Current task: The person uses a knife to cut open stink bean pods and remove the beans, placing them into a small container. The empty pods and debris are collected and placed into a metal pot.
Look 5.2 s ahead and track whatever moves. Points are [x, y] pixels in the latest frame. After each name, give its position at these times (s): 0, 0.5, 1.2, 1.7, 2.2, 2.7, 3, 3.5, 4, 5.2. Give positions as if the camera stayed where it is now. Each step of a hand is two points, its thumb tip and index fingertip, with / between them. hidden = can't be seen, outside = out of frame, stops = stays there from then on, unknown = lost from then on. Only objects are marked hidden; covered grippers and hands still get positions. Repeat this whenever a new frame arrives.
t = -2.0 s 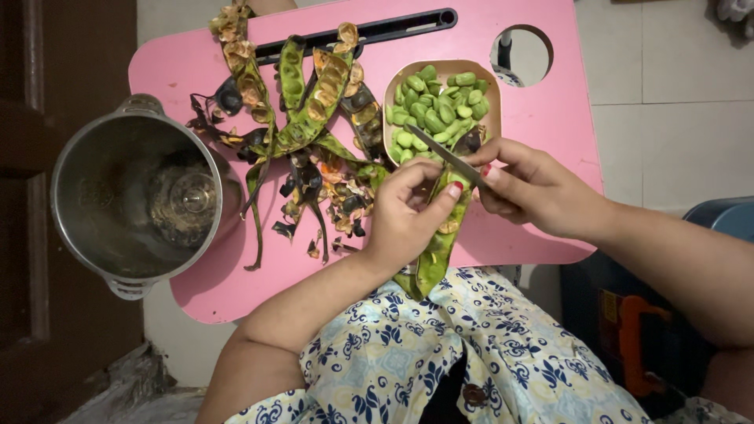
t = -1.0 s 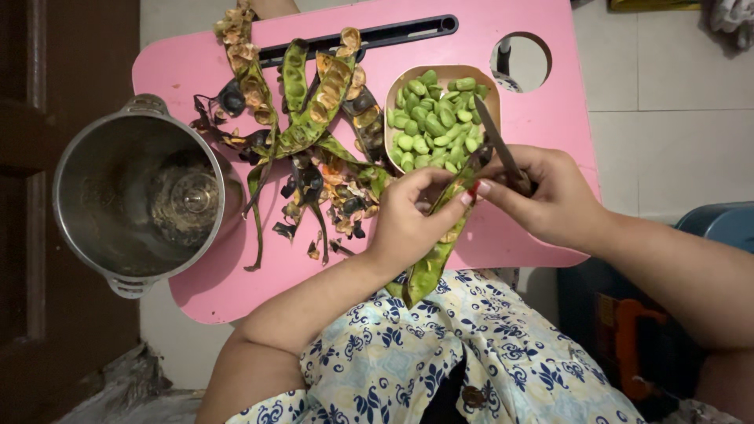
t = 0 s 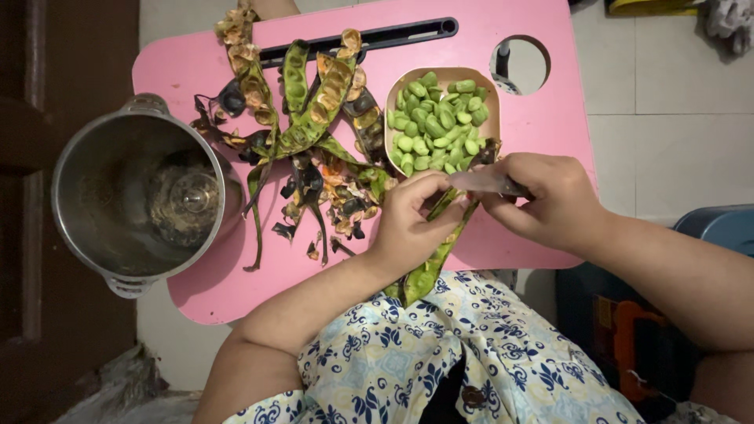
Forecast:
knife with wooden handle: [495, 184] [499, 176] [551, 110] [553, 102] [498, 152] [531, 141] [532, 142] [529, 145] [527, 146] [537, 136]
long green stink bean pod with dark tip: [454, 221] [454, 219] [455, 221] [468, 228] [451, 206] [455, 193] [459, 194] [469, 199] [473, 202] [467, 194]
single green bean: hidden [469, 179] [501, 143] hidden hidden hidden hidden hidden hidden hidden
left hand: [464, 204]/[457, 197] [464, 205]/[461, 188] [467, 204]/[469, 192] [479, 221]/[480, 206] [457, 200]/[452, 185] [448, 192]/[445, 179] [456, 198]/[452, 184] [465, 199]/[456, 189] [466, 205]/[458, 176] [478, 210]/[446, 193]
right hand: [487, 200]/[495, 184] [487, 194]/[490, 186] [516, 147]/[509, 144] [511, 139]/[509, 122] [473, 207]/[479, 187] [479, 187]/[487, 147] [480, 189]/[486, 148] [481, 183]/[492, 165] [484, 188]/[491, 182] [480, 183]/[504, 171]

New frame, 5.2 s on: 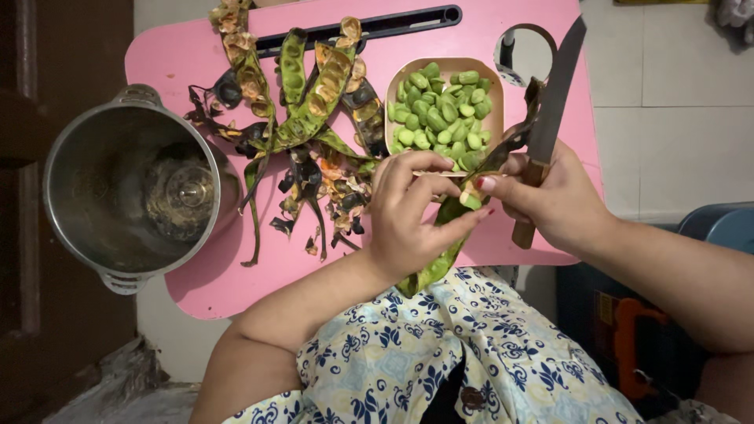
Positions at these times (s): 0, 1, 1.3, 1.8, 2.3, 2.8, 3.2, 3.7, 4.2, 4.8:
knife with wooden handle: [544, 135] [555, 131] [553, 130] [546, 131] [540, 133] [544, 131] [512, 131] [523, 168] [470, 173] [461, 170]
long green stink bean pod with dark tip: [471, 194] [480, 192] [480, 191] [472, 189] [467, 189] [469, 185] [462, 204] [440, 188] stops
single green bean: [470, 200] [463, 195] [457, 198] [444, 148] hidden hidden hidden hidden hidden hidden
left hand: [483, 210]/[451, 193] [455, 204]/[445, 199] [446, 202]/[440, 199] [436, 161]/[439, 143] [459, 186]/[462, 150] [459, 186]/[467, 166] [468, 186]/[465, 187] [435, 165]/[441, 166] [437, 168]/[443, 163] [432, 170]/[437, 157]
right hand: [485, 183]/[509, 170] [492, 173]/[521, 162] [499, 174]/[517, 147] [493, 180]/[503, 150] [501, 182]/[502, 137] [507, 167]/[503, 137] [474, 195]/[478, 153] [491, 190]/[504, 125] [480, 192]/[460, 143] [484, 186]/[456, 140]

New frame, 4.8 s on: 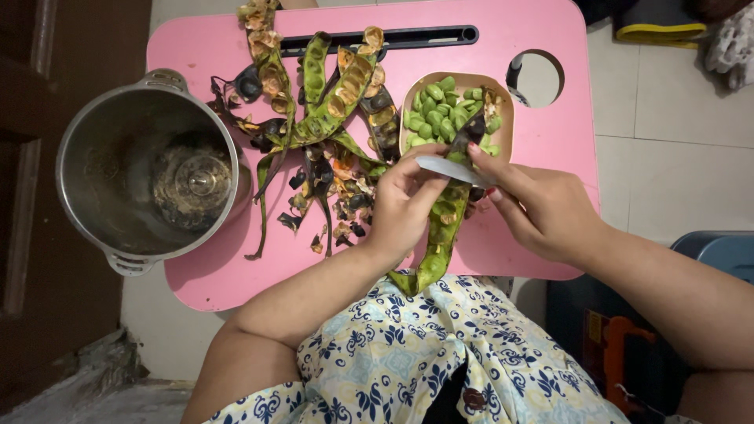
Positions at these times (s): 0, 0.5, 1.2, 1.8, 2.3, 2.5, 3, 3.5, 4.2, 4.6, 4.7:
knife with wooden handle: [474, 177] [471, 182] [464, 179] [468, 166] [488, 163] [507, 191] [547, 137] [498, 180] [483, 176] [488, 197] [490, 188]
long green stink bean pod with dark tip: [454, 194] [454, 200] [461, 203] [464, 204] [466, 202] [458, 199] [449, 188] [371, 141] [372, 146] [375, 132] [375, 132]
bunch of empty bean pods: [316, 125] [316, 125] [316, 125] [316, 125] [316, 125] [316, 125] [316, 125] [316, 125] [298, 119] [316, 118] [320, 120]
heap of brown and black pod scraps: [350, 197] [350, 197] [350, 197] [350, 197] [350, 197] [350, 197] [350, 197] [350, 197] [357, 209] [361, 216] [364, 213]
left hand: [443, 175]/[450, 163] [445, 182]/[446, 164] [453, 188]/[459, 177] [456, 183]/[462, 177] [454, 183]/[461, 179] [447, 179]/[456, 169] [437, 167]/[444, 158] [367, 143]/[354, 95] [359, 177]/[335, 117] [319, 172]/[321, 130] [323, 176]/[330, 139]
right hand: [493, 193]/[472, 147] [493, 199]/[469, 155] [486, 194]/[475, 167] [494, 176]/[481, 177] [517, 165]/[495, 172] [500, 190]/[475, 159] [532, 158]/[520, 169] [488, 197]/[478, 150] [488, 186]/[478, 145] [493, 186]/[486, 160] [494, 179]/[490, 153]

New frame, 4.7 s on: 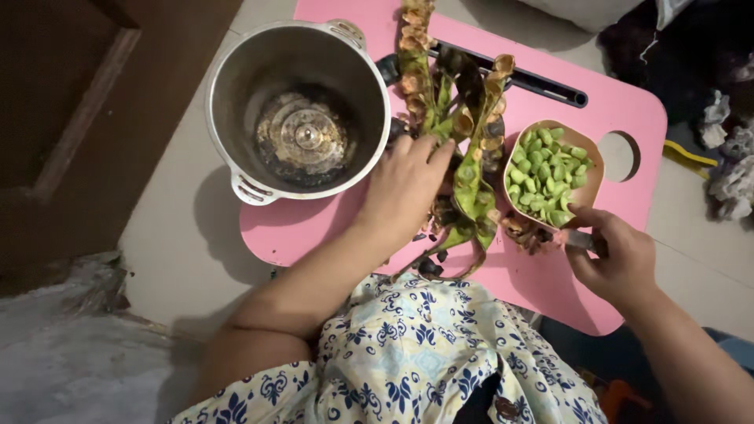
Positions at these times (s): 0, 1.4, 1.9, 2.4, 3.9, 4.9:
knife with wooden handle: [586, 241] [684, 213] [653, 227] stops
long green stink bean pod with dark tip: [469, 171] [469, 171] [469, 171] [469, 171] [506, 157] hidden
small beige container of green beans: [554, 175] [554, 175] [554, 175] [577, 182] [660, 166] [660, 166]
bunch of empty bean pods: [438, 124] [479, 127] [479, 127] [479, 127] [494, 139] [483, 147]
heap of brown and black pod scraps: [438, 221] hidden hidden hidden [466, 236] [476, 248]
left hand: [425, 174]/[445, 143] [524, 253]/[543, 215] [510, 252]/[527, 222] [507, 262]/[528, 231] [450, 214]/[466, 154] [455, 214]/[416, 151]
right hand: [570, 235]/[578, 211] [633, 245]/[704, 218] [622, 244]/[645, 221] [614, 217]/[637, 198] [485, 181]/[572, 100] [472, 189]/[548, 104]

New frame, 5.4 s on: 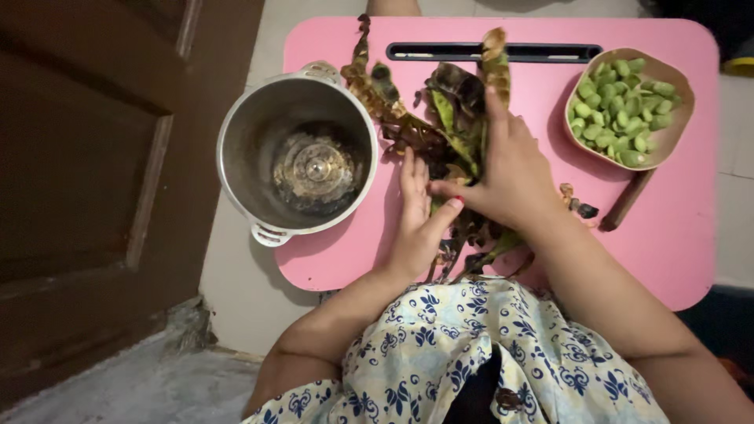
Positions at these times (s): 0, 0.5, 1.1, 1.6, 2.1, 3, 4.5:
metal pot: [298, 154] [298, 154] [298, 154] [298, 154] [298, 154] [298, 154] [360, 148]
bunch of empty bean pods: [450, 147] [458, 147] [489, 147] [510, 159] [534, 150] [328, 58] [365, 120]
left hand: [454, 203]/[407, 150] [471, 211]/[435, 147] [511, 175]/[505, 86] [495, 211]/[501, 101] [543, 232]/[509, 91] [364, 93]/[292, 53] [381, 149]/[323, 73]
right hand: [442, 190]/[498, 89] [464, 190]/[493, 95] [492, 179]/[506, 103] [529, 182]/[525, 128] [545, 148]/[554, 96] [401, 164]/[426, 31] [427, 131]/[374, 92]

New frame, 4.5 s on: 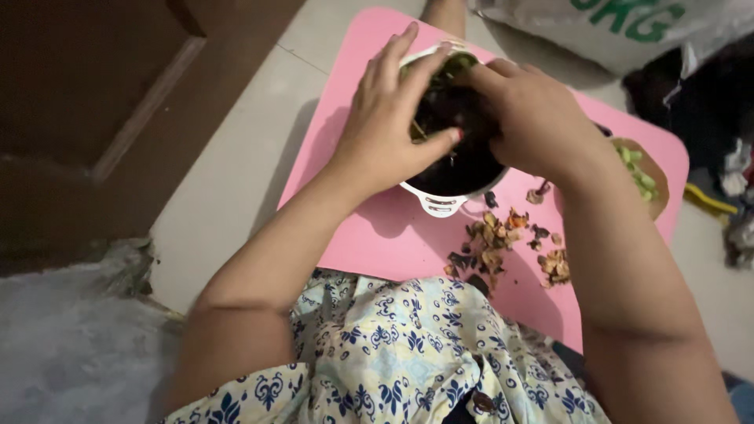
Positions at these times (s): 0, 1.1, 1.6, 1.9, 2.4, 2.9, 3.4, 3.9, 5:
metal pot: [445, 127] [444, 151] [432, 152] [413, 140] [401, 124] [416, 132] [424, 136] [430, 139] [476, 152]
bunch of empty bean pods: [448, 106] [468, 138] [447, 151] [429, 137] [419, 123] [435, 126] [443, 131] [449, 131] [484, 123]
heap of brown and black pod scraps: [492, 241] [492, 241] [496, 249] [499, 224] [503, 206] [509, 197] [509, 213] [493, 199] [503, 154]
left hand: [452, 138]/[441, 44] [460, 170]/[457, 90] [436, 137]/[437, 85] [410, 114]/[405, 75] [392, 97]/[390, 51] [408, 106]/[417, 49] [419, 113]/[432, 56] [422, 112]/[434, 55] [475, 101]/[461, 16]
right hand: [495, 139]/[467, 84] [502, 314]/[577, 254] [456, 296]/[522, 220] [459, 250]/[525, 176] [457, 218]/[491, 172] [488, 226]/[499, 187] [476, 260]/[540, 173] [458, 212]/[467, 184] [473, 156]/[491, 127]

